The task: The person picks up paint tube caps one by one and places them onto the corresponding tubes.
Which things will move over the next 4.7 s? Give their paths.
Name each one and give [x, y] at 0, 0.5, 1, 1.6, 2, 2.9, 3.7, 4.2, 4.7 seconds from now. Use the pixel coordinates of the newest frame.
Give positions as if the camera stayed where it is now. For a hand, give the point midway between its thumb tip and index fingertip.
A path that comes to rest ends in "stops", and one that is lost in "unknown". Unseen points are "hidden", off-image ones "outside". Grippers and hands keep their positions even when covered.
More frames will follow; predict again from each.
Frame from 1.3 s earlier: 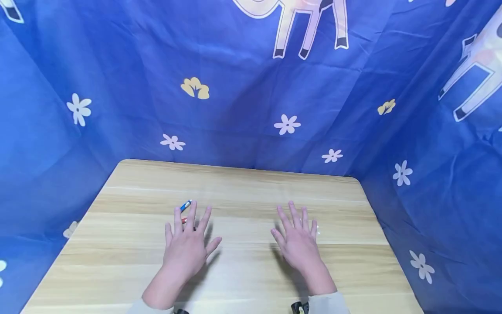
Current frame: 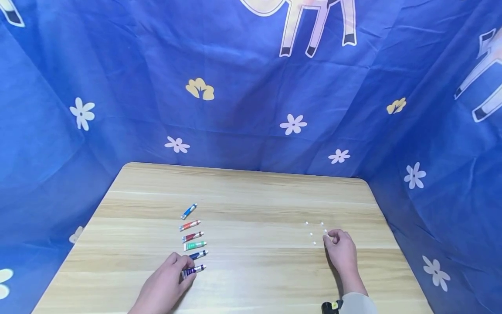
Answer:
purple paint tube: [194, 270] [197, 268] [200, 259] [226, 260] [235, 262] [237, 264] [237, 264] [241, 269] [247, 268]
small white cap: [326, 235] [328, 235] [330, 230] [279, 239] [252, 257] [250, 261] [250, 260] [252, 267] [255, 265]
left hand: [181, 275] [185, 271] [190, 263] [215, 265] [223, 267] [225, 267] [225, 268] [230, 272] [235, 269]
right hand: [315, 236] [317, 237] [315, 231] [265, 241] [238, 259] [235, 262] [234, 265] [237, 272] [242, 267]

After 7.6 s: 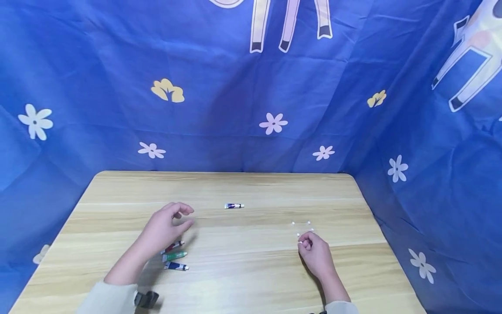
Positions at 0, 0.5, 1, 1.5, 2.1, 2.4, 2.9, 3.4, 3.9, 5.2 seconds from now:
dark blue paint tube: [177, 266] [177, 266] [172, 273] [170, 274] [170, 276] [176, 268] [203, 272] [223, 276] [225, 277] [227, 277]
small white cap: [300, 242] [301, 243] [301, 243] [302, 242] [290, 240] [279, 246] [249, 267] [238, 272] [237, 275] [239, 277]
left hand: [180, 220] [166, 266] [158, 280] [155, 281] [156, 282] [163, 275] [191, 278] [212, 282] [212, 283] [216, 282]
right hand: [286, 245] [287, 246] [287, 247] [287, 246] [276, 243] [265, 249] [234, 270] [223, 276] [222, 278] [226, 281]

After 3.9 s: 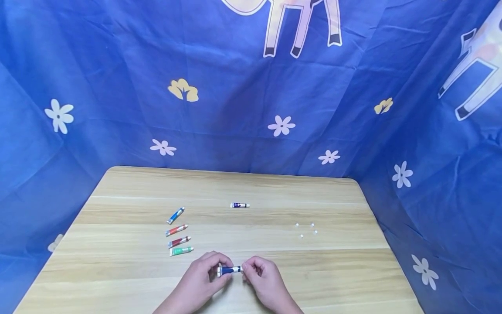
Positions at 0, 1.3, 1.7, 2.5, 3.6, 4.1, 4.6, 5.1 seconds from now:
dark blue paint tube: [230, 270] [232, 270] [234, 271] [238, 248] [240, 212] stops
small white cap: [242, 269] [244, 271] [246, 269] [248, 248] [247, 212] stops
left hand: [218, 275] [222, 275] [225, 274] [222, 252] [223, 216] [224, 215] [223, 215] [205, 218]
right hand: [227, 272] [231, 274] [234, 274] [262, 245] [304, 235] [302, 231] [302, 232] [306, 230]

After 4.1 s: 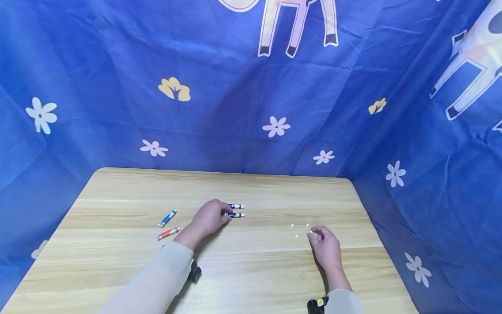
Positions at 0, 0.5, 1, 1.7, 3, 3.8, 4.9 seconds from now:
green paint tube: [175, 257] [175, 257] [175, 257] [173, 257] [187, 255] [220, 259] [228, 259]
small white cap: [311, 232] [311, 232] [315, 229] [328, 232] [300, 240] [255, 253] [242, 257]
left hand: [217, 218] [217, 218] [198, 221] [163, 258] [176, 258] [209, 262] [219, 264]
right hand: [297, 233] [297, 233] [302, 231] [314, 233] [287, 242] [240, 255] [227, 259]

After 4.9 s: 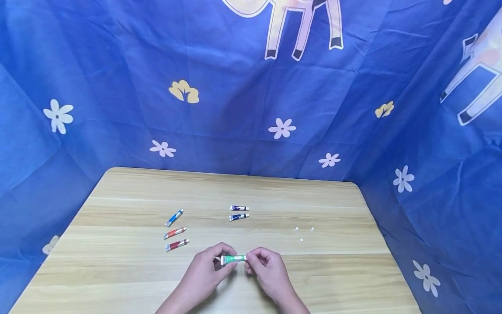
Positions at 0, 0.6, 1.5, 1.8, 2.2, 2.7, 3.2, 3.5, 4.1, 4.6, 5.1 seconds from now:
green paint tube: [233, 259] [235, 258] [239, 263] [239, 264] [242, 259] [238, 245] [240, 230] stops
small white cap: [246, 257] [248, 256] [251, 262] [251, 262] [254, 258] [249, 243] [249, 228] stops
left hand: [223, 263] [225, 263] [229, 267] [229, 266] [226, 264] [221, 249] [222, 234] [222, 230] [222, 229] [208, 235] [174, 245]
right hand: [231, 259] [234, 259] [236, 266] [236, 266] [239, 261] [258, 247] [286, 241] [288, 242] [287, 242] [288, 243] [291, 245]

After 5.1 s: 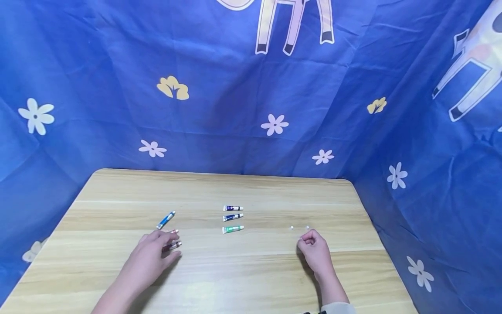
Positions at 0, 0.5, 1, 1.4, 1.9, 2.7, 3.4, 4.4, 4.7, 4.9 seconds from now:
dark red paint tube: [171, 247] [169, 249] [169, 251] [173, 256] [201, 259] [232, 267] stops
small white cap: [300, 239] [287, 242] [270, 258] [266, 260] [260, 262] [247, 264] stops
left hand: [166, 247] [149, 251] [149, 256] [154, 262] [182, 264] [213, 270] stops
right hand: [286, 243] [274, 246] [256, 262] [252, 263] [246, 264] [233, 268] [231, 268] [234, 265] [231, 265] [230, 267]

